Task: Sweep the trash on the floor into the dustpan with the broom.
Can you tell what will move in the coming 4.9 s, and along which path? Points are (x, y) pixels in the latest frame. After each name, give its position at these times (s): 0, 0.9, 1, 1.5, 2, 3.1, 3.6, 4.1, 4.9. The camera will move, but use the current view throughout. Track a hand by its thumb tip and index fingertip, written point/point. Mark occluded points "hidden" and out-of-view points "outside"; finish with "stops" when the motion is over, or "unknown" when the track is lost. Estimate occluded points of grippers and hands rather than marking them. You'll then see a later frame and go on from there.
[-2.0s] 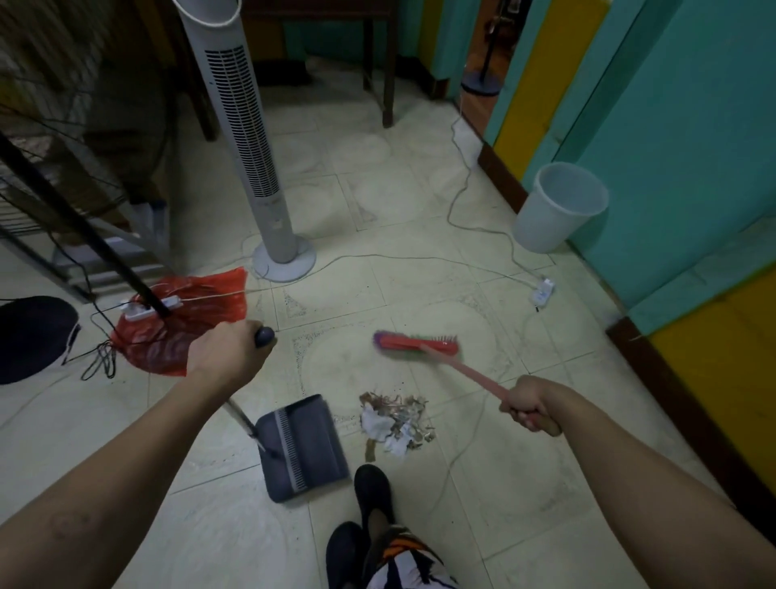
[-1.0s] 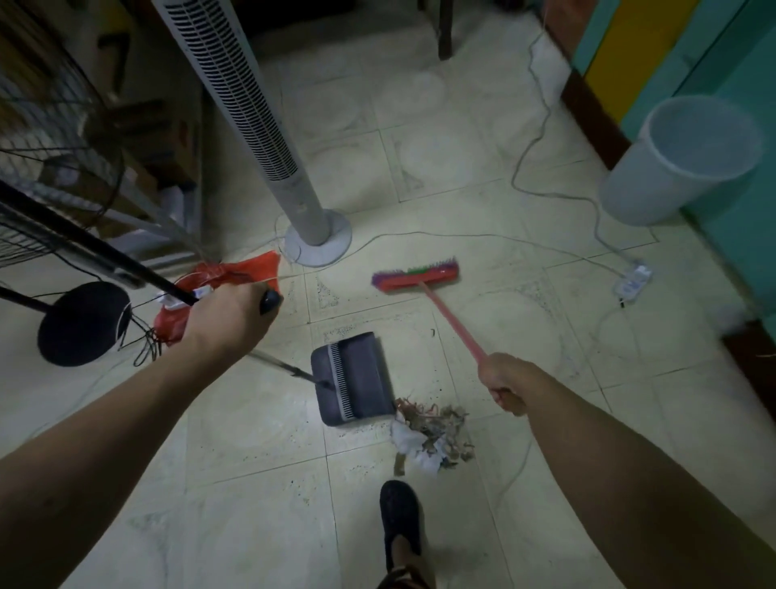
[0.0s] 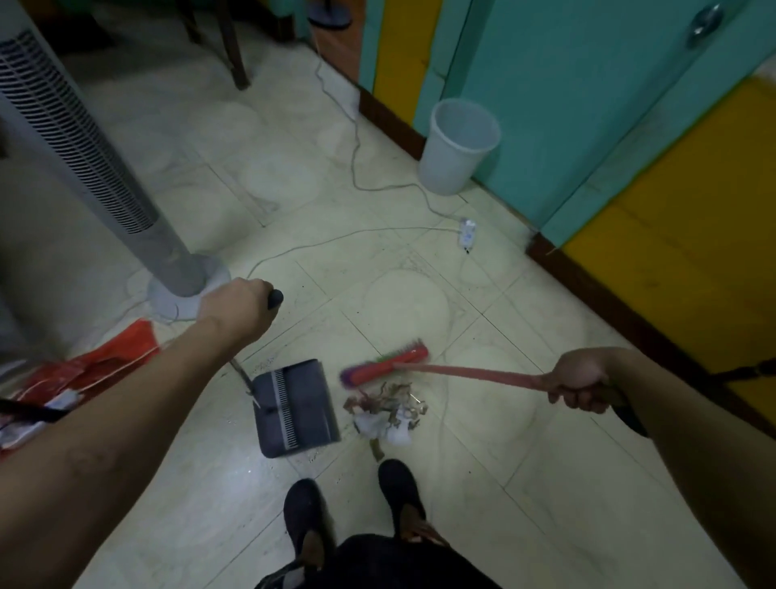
red broom with pink handle: (390, 366) (435, 313) (453, 313) (529, 282) (478, 325) (470, 347) (471, 354) (469, 355) (464, 422)
gray long-handled dustpan: (295, 408) (312, 424) (333, 426) (457, 408) (496, 478) (496, 491) (505, 494) (496, 491) (494, 521)
pile of paper scraps and debris: (386, 415) (386, 415) (386, 415) (386, 415) (386, 415) (386, 415) (386, 415) (386, 415) (470, 451)
left hand: (276, 292)/(257, 310) (290, 315)/(274, 331) (297, 317)/(283, 336) (390, 342)/(386, 366) (394, 458)/(393, 485) (437, 431)/(428, 455) (456, 432)/(460, 464) (446, 418)/(440, 450) (452, 423)/(453, 455)
right hand: (535, 385)/(555, 406) (514, 380)/(522, 392) (528, 371)/(535, 380) (580, 337)/(589, 342) (551, 368)/(552, 371) (569, 428)/(560, 426) (564, 429)/(552, 427) (566, 425)/(555, 415) (597, 486)/(606, 495)

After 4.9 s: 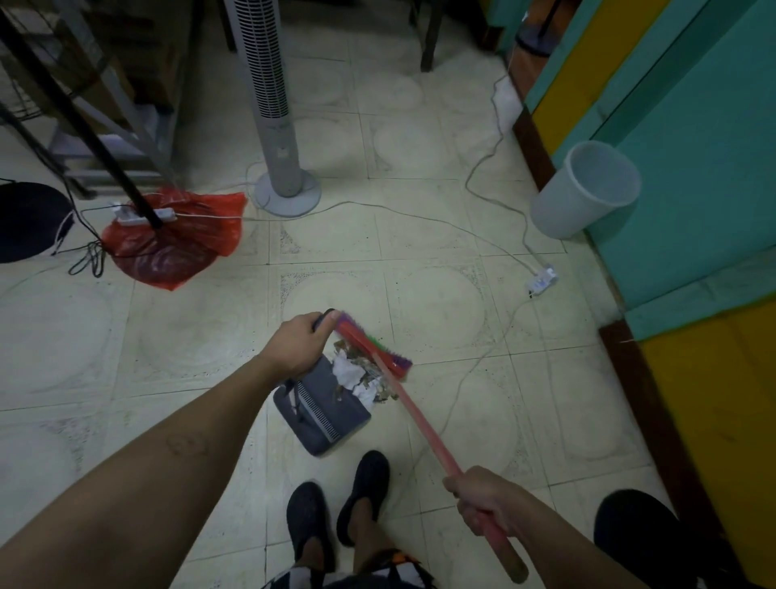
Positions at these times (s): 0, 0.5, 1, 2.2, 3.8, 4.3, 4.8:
red broom with pink handle: (372, 350) (329, 377) (325, 357) (330, 392) (369, 291) (347, 280) (289, 280)
gray long-handled dustpan: (320, 407) (312, 418) (313, 417) (273, 431) (284, 333) (254, 371) (200, 385)
pile of paper scraps and debris: (361, 375) (328, 409) (309, 394) (275, 410) (277, 332) (245, 369) (186, 378)
left hand: (340, 308)/(327, 339) (337, 310)/(325, 336) (319, 316)/(310, 336) (282, 320)/(268, 353) (229, 457)/(223, 494) (197, 394)/(183, 426) (129, 385)/(95, 418)
right hand: (450, 484)/(453, 499) (438, 519)/(454, 525) (478, 496)/(497, 504) (489, 498)/(490, 467) (466, 421)/(471, 429) (437, 405)/(449, 417) (381, 375)/(392, 379)

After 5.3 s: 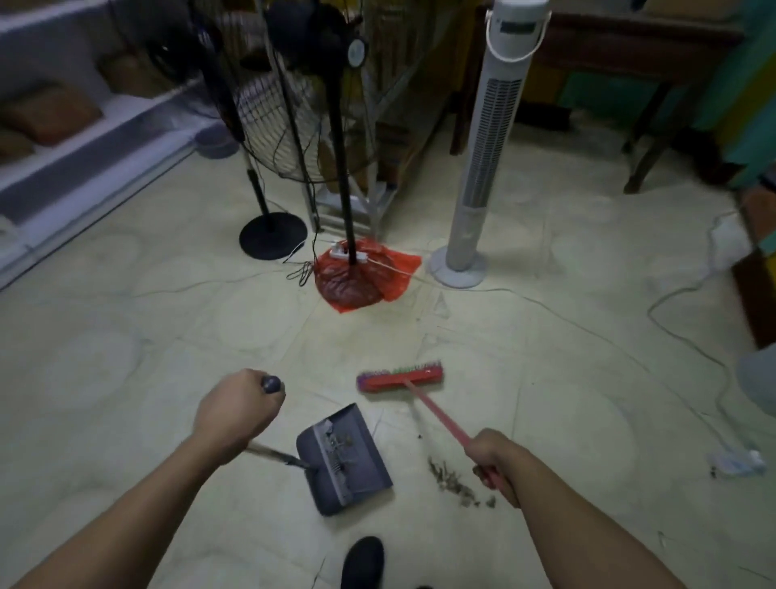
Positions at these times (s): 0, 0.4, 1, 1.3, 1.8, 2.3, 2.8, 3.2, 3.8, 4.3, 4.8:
red broom with pink handle: (404, 380) (413, 430) (509, 524) (553, 556) (590, 504) (602, 515) (557, 525) (503, 528) (589, 587) (513, 528) (553, 550)
gray long-handled dustpan: (343, 459) (340, 504) (405, 532) (432, 550) (457, 552) (493, 568) (489, 570) (487, 575) (488, 582) (483, 586) (452, 563)
pile of paper scraps and debris: (339, 449) (338, 494) (405, 520) (434, 537) (460, 542) (493, 560) (490, 561) (483, 555) (491, 570) (484, 570) (455, 548)
left hand: (272, 379)/(259, 406) (275, 429)/(265, 455) (357, 442)/(343, 456) (401, 446)/(385, 460) (460, 459)/(443, 460) (510, 460)/(496, 470) (522, 468)/(509, 472) (522, 470)/(507, 470) (526, 483)/(510, 479) (510, 477)/(500, 471) (502, 481)/(486, 473)
right hand: (477, 452)/(478, 461) (546, 550)/(548, 546) outside outside outside outside outside outside outside outside outside

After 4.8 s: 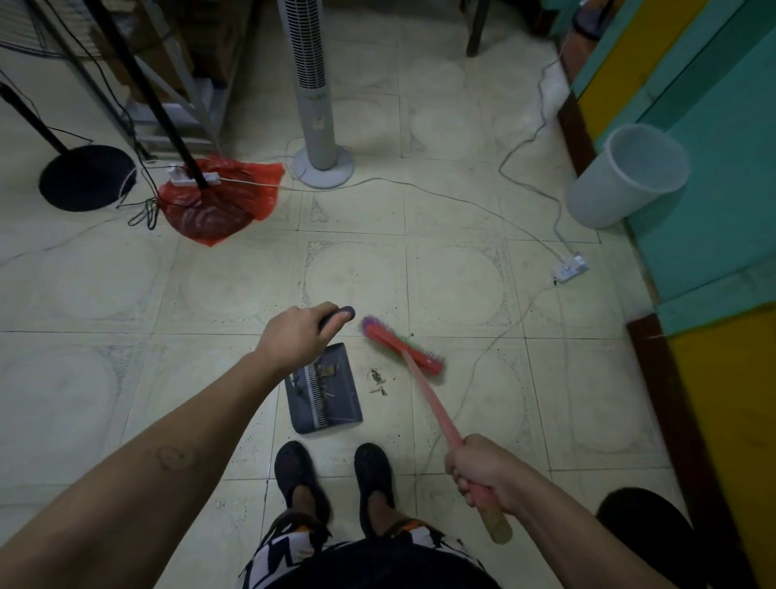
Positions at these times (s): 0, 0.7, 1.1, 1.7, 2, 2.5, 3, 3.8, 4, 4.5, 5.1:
red broom with pink handle: (403, 349) (394, 336) (370, 369) (300, 300) (347, 304) (226, 333) (323, 280) (198, 361) (143, 368) (256, 290) (340, 300)
gray long-handled dustpan: (323, 389) (306, 379) (282, 376) (248, 379) (229, 378) (225, 382) (192, 388) (167, 399) (155, 401) (185, 374) (266, 291)
pile of paper scraps and debris: (323, 378) (309, 369) (287, 367) (251, 369) (230, 367) (224, 368) (193, 377) (164, 384) (149, 392) (179, 367) (258, 291)
left hand: (347, 311)/(341, 313) (325, 294)/(320, 300) (316, 303)/(312, 305) (266, 298)/(266, 300) (255, 296)/(253, 306) (235, 292)/(236, 301) (183, 301)/(186, 311) (174, 300)/(175, 316) (162, 303)/(158, 322) (110, 325)/(107, 343) (230, 392)/(224, 422)
right hand: (453, 470)/(443, 467) (459, 461)/(459, 455) (369, 463)/(355, 459) (368, 415)/(367, 409) (378, 420)/(372, 417) (336, 444)/(332, 425) (397, 377)/(395, 373) (288, 467)/(285, 461) (283, 443)/(276, 431) (345, 390)/(345, 384) (400, 383)/(403, 373)

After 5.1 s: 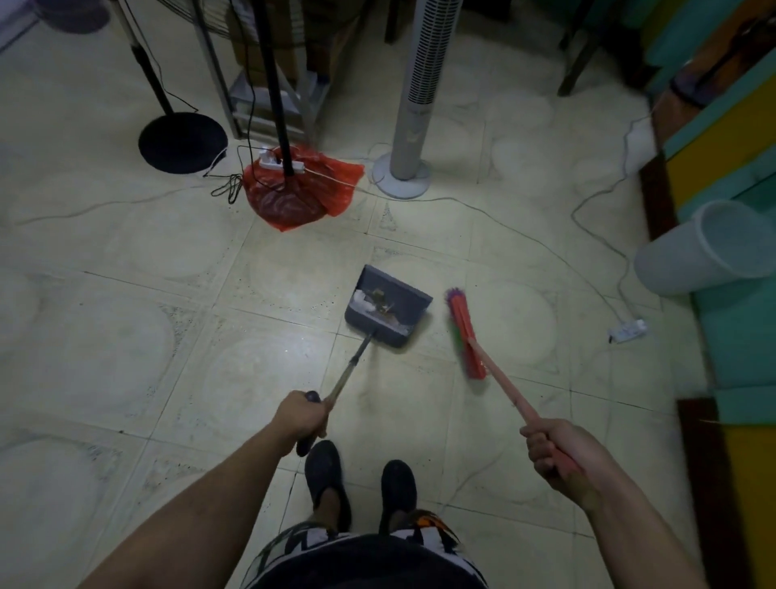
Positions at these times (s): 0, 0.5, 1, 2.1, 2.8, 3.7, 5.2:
red broom with pink handle: (468, 336) (467, 308) (445, 300) (384, 318) (228, 404) (313, 413) (557, 355)
gray long-handled dustpan: (387, 307) (377, 341) (299, 392) (317, 440) (262, 579) (302, 531) (468, 385)
pile of paper scraps and debris: (380, 305) (367, 337) (291, 387) (306, 439) (248, 579) (291, 529) (468, 373)
left hand: (337, 398)/(328, 427) (310, 325)/(308, 346) (214, 377)/(208, 407) (121, 524)/(126, 546) outside outside (439, 308)/(429, 323)
right hand: (521, 435)/(529, 427) (526, 410)/(529, 406) (489, 375)/(490, 378) (455, 365)/(458, 368) (316, 418)/(317, 419) (479, 376)/(494, 370) (738, 511)/(755, 547)

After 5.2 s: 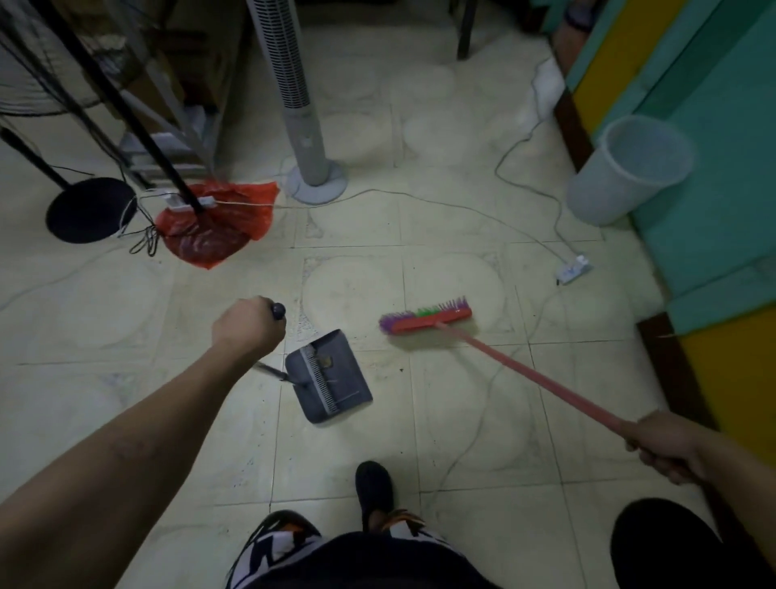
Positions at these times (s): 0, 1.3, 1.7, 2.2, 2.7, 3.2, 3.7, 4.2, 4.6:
red broom with pink handle: (430, 319) (435, 314) (352, 341) (350, 318) (314, 345) (333, 316) (362, 404) (325, 326) (378, 313)
gray long-handled dustpan: (327, 376) (333, 354) (310, 359) (287, 360) (263, 358) (265, 358) (283, 365) (288, 366) (291, 352)
pile of paper scraps and debris: (325, 364) (336, 345) (312, 347) (291, 349) (266, 347) (268, 348) (292, 356) (295, 359) (292, 341)
left hand: (275, 310)/(268, 327) (366, 285)/(354, 295) (360, 284)/(347, 294) (319, 283)/(302, 298) (315, 297)/(298, 310) (311, 297)/(297, 309) (333, 342)/(320, 345) (351, 334)/(328, 333) (312, 294)/(299, 308)
right hand: (612, 426)/(635, 458) (459, 444)/(459, 434) (407, 489)/(403, 486) (423, 472)/(421, 467) (359, 467)/(357, 464) (412, 471)/(418, 465) (374, 547)/(377, 547) (377, 447)/(402, 450) (397, 433)/(400, 427)

